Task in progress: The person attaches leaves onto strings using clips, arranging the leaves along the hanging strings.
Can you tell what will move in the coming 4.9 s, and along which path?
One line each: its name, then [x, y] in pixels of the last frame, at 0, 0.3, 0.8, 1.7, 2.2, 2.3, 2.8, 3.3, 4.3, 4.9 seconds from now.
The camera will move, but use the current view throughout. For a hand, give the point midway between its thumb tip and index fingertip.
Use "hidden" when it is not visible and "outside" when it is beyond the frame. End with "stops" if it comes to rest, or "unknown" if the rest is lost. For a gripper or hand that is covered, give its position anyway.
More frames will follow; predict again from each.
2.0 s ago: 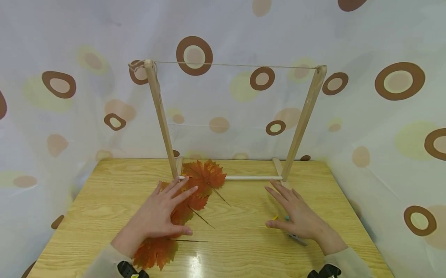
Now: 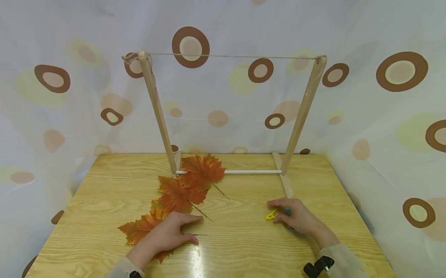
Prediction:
orange maple leaf: [146, 230] [146, 230] [146, 230] [140, 236] [149, 257] [147, 259] [144, 266] [146, 265] [165, 210] [174, 195]
yellow clothespin: [272, 215] [272, 215] [272, 216] [273, 208] [272, 202] [271, 199] [272, 197] [273, 188] [271, 151] [270, 122]
left hand: [208, 225] [208, 227] [205, 228] [205, 219] [202, 214] [202, 213] [200, 207] [199, 196] [204, 162] [208, 139]
right hand: [273, 209] [274, 209] [275, 211] [276, 203] [275, 198] [275, 197] [275, 195] [275, 183] [273, 149] [272, 115]

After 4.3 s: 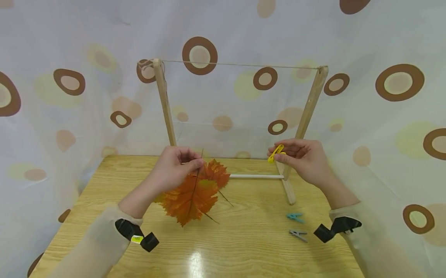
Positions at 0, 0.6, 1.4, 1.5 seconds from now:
orange maple leaf: [191, 195] [193, 186] [205, 154] [205, 152]
yellow clothespin: [276, 153] [275, 126] [262, 92] [259, 87]
left hand: [210, 163] [215, 142] [218, 113] [218, 110]
right hand: [277, 152] [277, 120] [264, 81] [262, 76]

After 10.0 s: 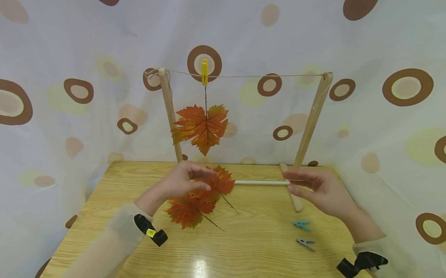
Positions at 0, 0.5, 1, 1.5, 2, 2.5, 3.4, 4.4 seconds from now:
orange maple leaf: [190, 208] [190, 208] [190, 208] [190, 208] [190, 208] [190, 208] [192, 193] [194, 222]
gray clothespin: [305, 244] [305, 244] [305, 244] [305, 244] [305, 244] [305, 244] [304, 239] [308, 230]
left hand: [219, 180] [221, 190] [224, 200] [225, 209] [224, 214] [223, 216] [224, 216] [226, 201]
right hand: [290, 180] [298, 194] [298, 210] [300, 224] [302, 229] [305, 234] [306, 235] [307, 226]

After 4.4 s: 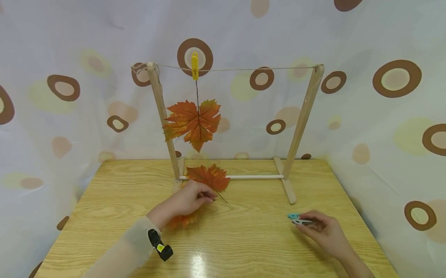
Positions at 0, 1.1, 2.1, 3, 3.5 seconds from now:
orange maple leaf: [181, 219] [194, 229] [212, 201] [232, 170] [239, 154]
gray clothespin: [302, 222] [304, 204] [307, 174] [302, 130] [292, 100]
left hand: [220, 197] [217, 185] [231, 159] [246, 131] [252, 117]
right hand: [301, 219] [306, 197] [307, 168] [303, 119] [293, 87]

